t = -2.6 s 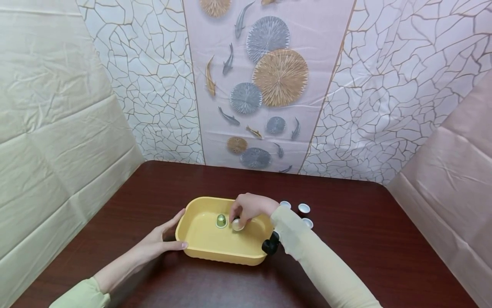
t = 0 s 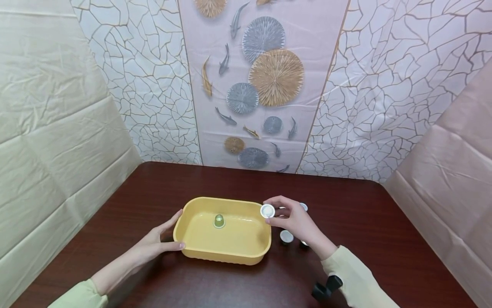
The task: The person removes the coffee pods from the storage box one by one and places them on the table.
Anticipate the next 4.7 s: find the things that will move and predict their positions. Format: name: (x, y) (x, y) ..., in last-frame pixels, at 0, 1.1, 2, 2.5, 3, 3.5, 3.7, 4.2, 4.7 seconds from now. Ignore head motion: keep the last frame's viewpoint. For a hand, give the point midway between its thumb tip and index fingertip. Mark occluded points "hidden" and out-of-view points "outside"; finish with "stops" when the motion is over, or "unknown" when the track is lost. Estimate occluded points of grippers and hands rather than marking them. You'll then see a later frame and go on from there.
brown coffee pod: (268, 211) (284, 233) (287, 250) (287, 254) stops
right hand: (269, 212) (286, 234) (288, 251) (289, 255) stops

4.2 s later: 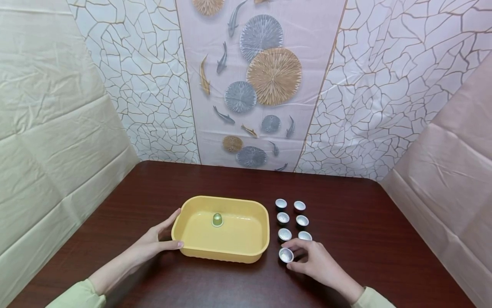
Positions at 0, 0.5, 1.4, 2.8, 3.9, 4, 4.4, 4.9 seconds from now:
right hand: (288, 255) (288, 254) (292, 249) (264, 206) (229, 196) (226, 198) (221, 202) (219, 214)

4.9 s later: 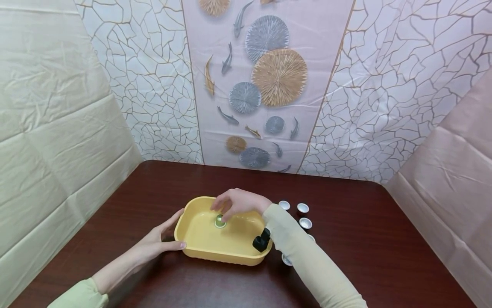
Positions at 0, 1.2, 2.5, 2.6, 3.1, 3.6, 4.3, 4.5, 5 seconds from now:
green coffee pod: (220, 221) (218, 227) (225, 212) (227, 211) (234, 205) (243, 203) (255, 216) (260, 221) (274, 222)
right hand: (222, 215) (223, 226) (229, 212) (230, 212) (236, 205) (246, 203) (257, 214) (261, 219) (273, 222)

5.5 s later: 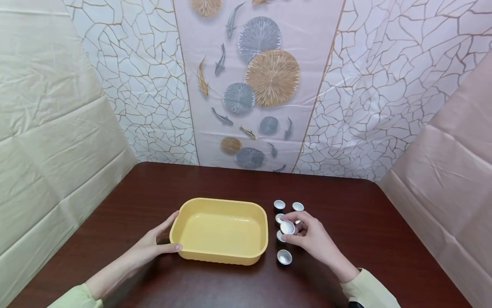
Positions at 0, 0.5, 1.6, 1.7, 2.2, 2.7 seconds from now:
green coffee pod: (287, 228) (298, 241) (306, 259) stops
right hand: (285, 228) (298, 240) (306, 259) stops

